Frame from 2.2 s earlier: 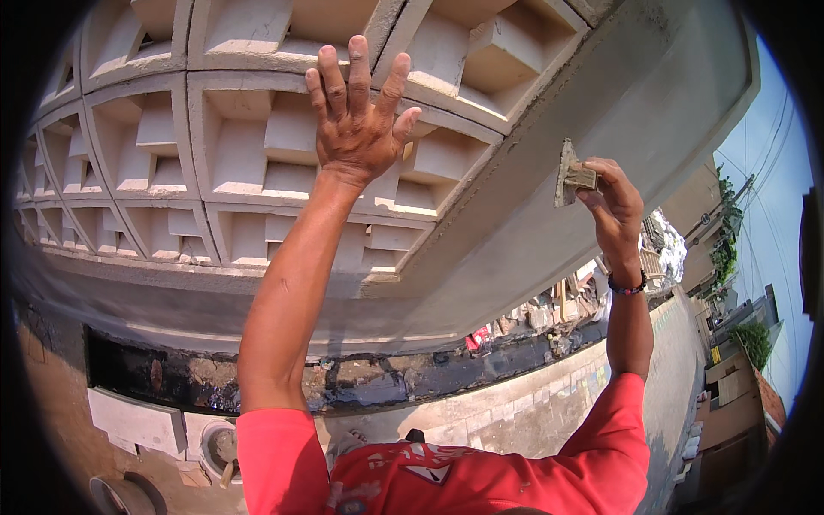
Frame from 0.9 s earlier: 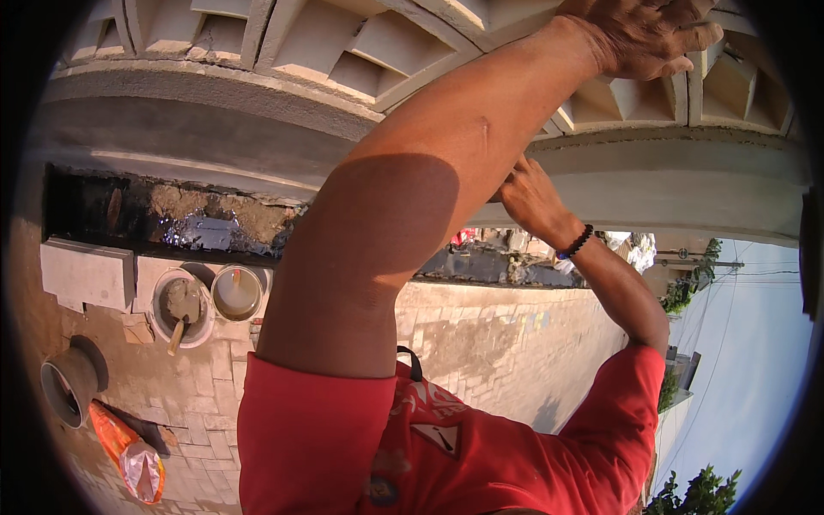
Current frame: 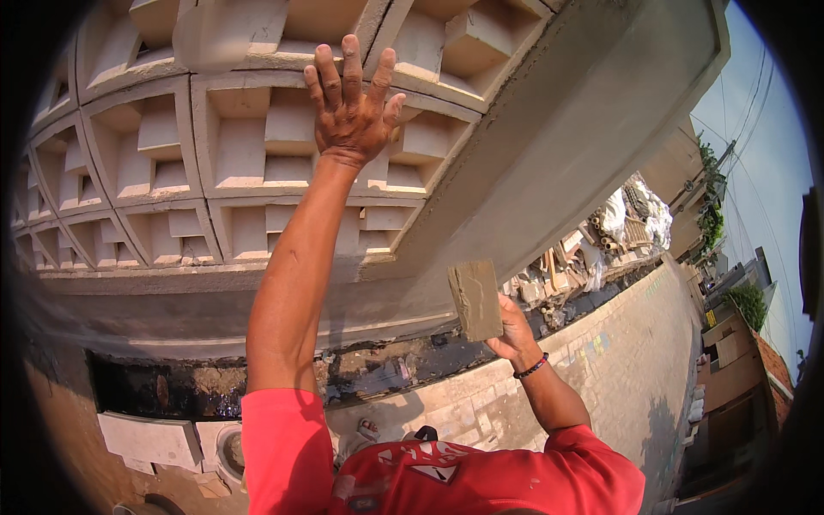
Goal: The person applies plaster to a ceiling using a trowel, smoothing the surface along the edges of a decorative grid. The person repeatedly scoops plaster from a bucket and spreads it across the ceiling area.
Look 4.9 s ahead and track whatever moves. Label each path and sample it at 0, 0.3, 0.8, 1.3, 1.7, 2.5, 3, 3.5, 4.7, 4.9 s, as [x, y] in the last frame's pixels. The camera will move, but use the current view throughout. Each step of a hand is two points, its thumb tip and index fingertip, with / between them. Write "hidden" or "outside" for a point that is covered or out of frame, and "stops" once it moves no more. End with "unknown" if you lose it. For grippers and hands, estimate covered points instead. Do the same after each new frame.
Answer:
small rectangular plastering float: [475, 300] [488, 353] [444, 383] [390, 437] [441, 470] [420, 506] [320, 486] [259, 440] [264, 459] [272, 459]
left hand: [400, 95]/[393, 52] [396, 106]/[380, 57] [299, 436]/[287, 431] [280, 511]/[278, 507] outside [260, 490]/[250, 483] [261, 484]/[256, 482] [245, 497]/[239, 494] [244, 496]/[242, 487] [247, 496]/[244, 486]
right hand: [488, 303]/[472, 284] [497, 356]/[485, 339] [459, 388]/[445, 373] [405, 440]/[388, 426] [449, 471]/[436, 464] [427, 506]/[416, 501] [327, 485]/[319, 481] [260, 441]/[257, 434] [267, 455]/[260, 448] [278, 454]/[272, 448]

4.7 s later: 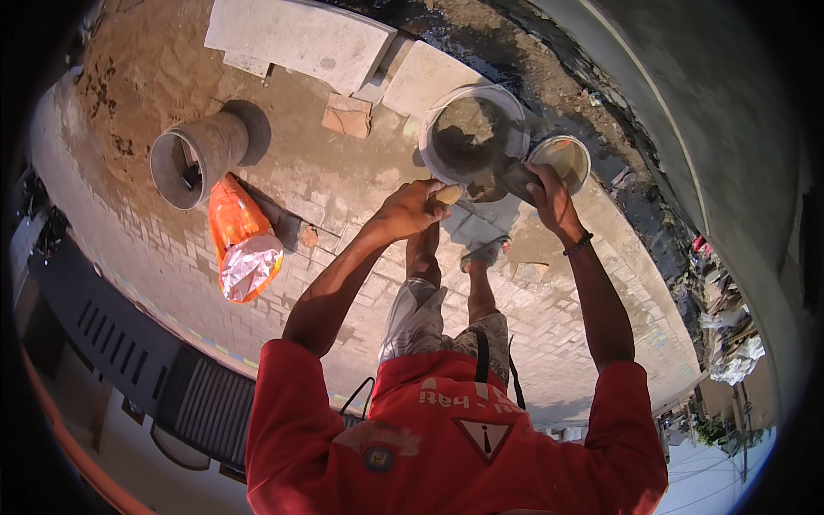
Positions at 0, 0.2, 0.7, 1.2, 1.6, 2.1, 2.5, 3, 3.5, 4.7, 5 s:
small rectangular plastering float: [520, 182] [525, 186] [546, 168] [531, 183] [537, 207] [557, 165] [541, 216] [556, 167] [542, 173] [529, 192] [528, 190]
wooden-handled metal trowel: [476, 189] [477, 191] [482, 184] [501, 202] [487, 175] [500, 194] [487, 173] [503, 203] [486, 190] [458, 170] [462, 169]
left hand: [447, 213]/[447, 191] [448, 213]/[449, 188] [450, 215]/[444, 194] [465, 223]/[468, 194] [457, 209]/[455, 188] [471, 225]/[470, 199] [462, 211]/[454, 194] [473, 238]/[465, 208] [456, 231]/[445, 203] [390, 189]/[420, 164] [393, 181]/[424, 158]
right hand: [533, 184]/[528, 164] [543, 192]/[539, 174] [559, 182]/[553, 162] [541, 185]/[542, 166] [555, 211]/[551, 193] [570, 180]/[567, 158] [553, 217]/[550, 200] [568, 182]/[567, 161] [556, 191]/[560, 174] [549, 189]/[535, 184] [547, 188]/[533, 187]

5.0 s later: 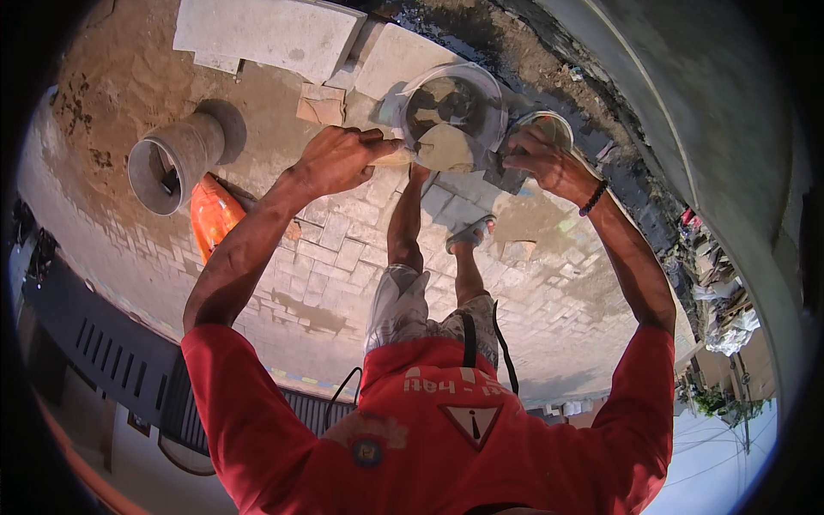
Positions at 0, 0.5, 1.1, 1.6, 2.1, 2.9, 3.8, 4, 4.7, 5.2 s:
small rectangular plastering float: [507, 169] [505, 167] [523, 119] [506, 141] [495, 143] [494, 133] [537, 197] [537, 195] [523, 137] [617, 328]
wooden-handled metal trowel: [435, 151] [435, 144] [434, 149] [425, 137] [426, 146] [444, 156] [436, 134] [441, 121] [444, 129] [444, 129]
left hand: [367, 168]/[396, 142] [357, 166]/[396, 139] [357, 172]/[392, 148] [365, 185]/[382, 147] [373, 191]/[388, 155] [404, 207]/[406, 179] [424, 173]/[419, 144] [424, 170]/[421, 139] [334, 220]/[321, 199] [710, 176]/[723, 159]
right hand: [527, 165]/[513, 165] [524, 158]/[508, 154] [552, 125]/[537, 107] [533, 148]/[521, 134] [522, 147]/[512, 130] [508, 146]/[508, 124] [547, 199]/[553, 186] [545, 197]/[549, 184] [524, 149]/[523, 143] [615, 333]/[615, 332]

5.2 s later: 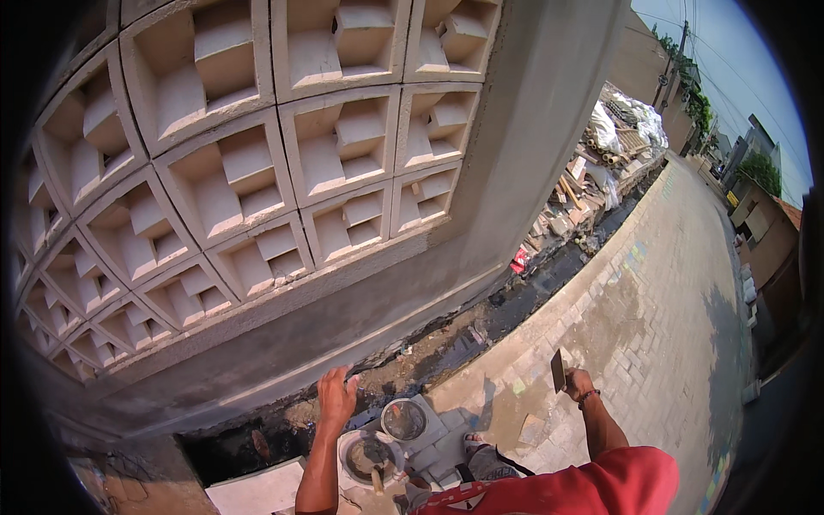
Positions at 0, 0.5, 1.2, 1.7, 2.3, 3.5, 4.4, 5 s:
small rectangular plastering float: [559, 371] [566, 195] outside outside outside [516, 31] [517, 18] [507, 60]
left hand: [355, 380]/[350, 369] [325, 127]/[311, 86] unknown
right hand: [565, 371]/[562, 372] [571, 198]/[576, 185] outside outside outside [535, 22]/[517, 10] [536, 16]/outside [531, 57]/[510, 41]

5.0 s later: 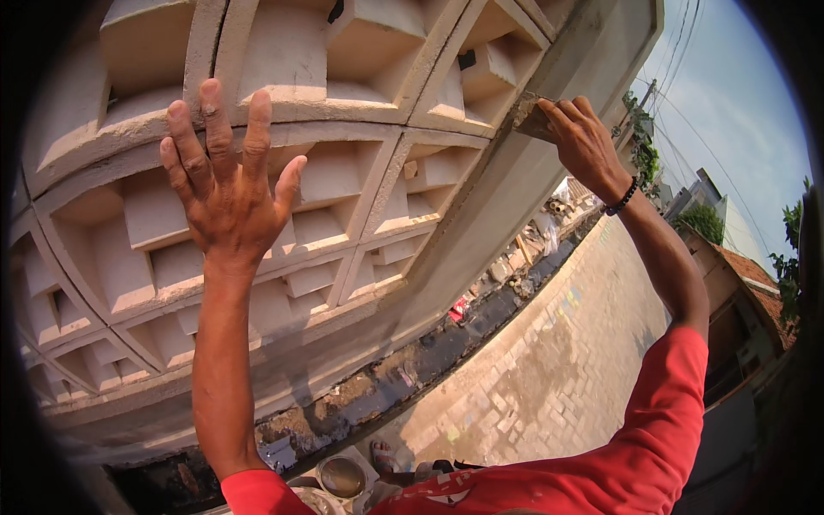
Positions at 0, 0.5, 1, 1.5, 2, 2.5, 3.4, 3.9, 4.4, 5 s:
small rectangular plastering float: [534, 117] [558, 72] [538, 103] [554, 73] [518, 135] [520, 123] [541, 94] [498, 172] [522, 119] [526, 116]
right hand: [563, 122]/[547, 97] [581, 81]/[569, 57] [566, 112]/[554, 88] [577, 79]/[563, 56] [538, 157]/[531, 131] [541, 140]/[531, 115] [561, 105]/[554, 81] [520, 176]/[505, 154] [543, 134]/[529, 110] [539, 130]/[532, 112]

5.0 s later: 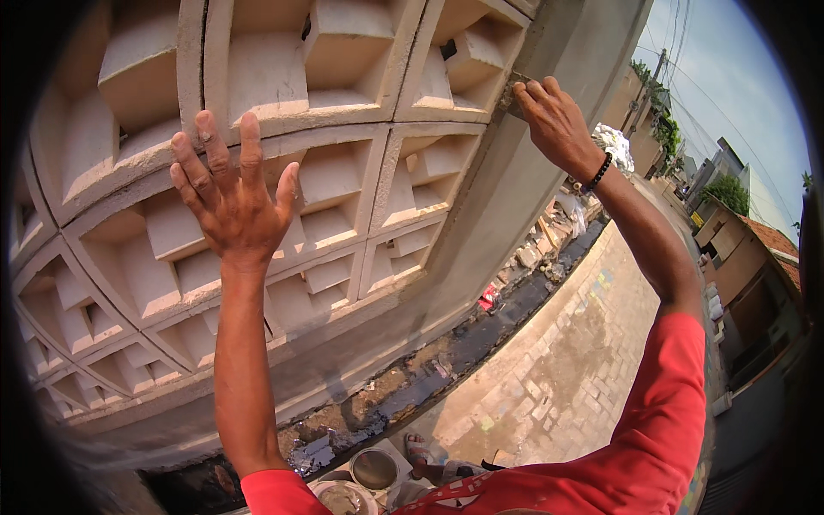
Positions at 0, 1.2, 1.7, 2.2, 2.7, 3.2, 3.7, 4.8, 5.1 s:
small rectangular plastering float: [515, 95] [559, 9] [510, 106] [568, 1] [571, 17] [562, 54] [564, 118] [504, 130] [584, 15]
right hand: [530, 107]/[521, 91] [582, 16]/outside [537, 106]/[525, 87] [574, 6]/outside [575, 24]/[585, 9] [559, 67]/[571, 51] [563, 124]/[574, 106] [536, 136]/[530, 113] [585, 20]/[594, 2]

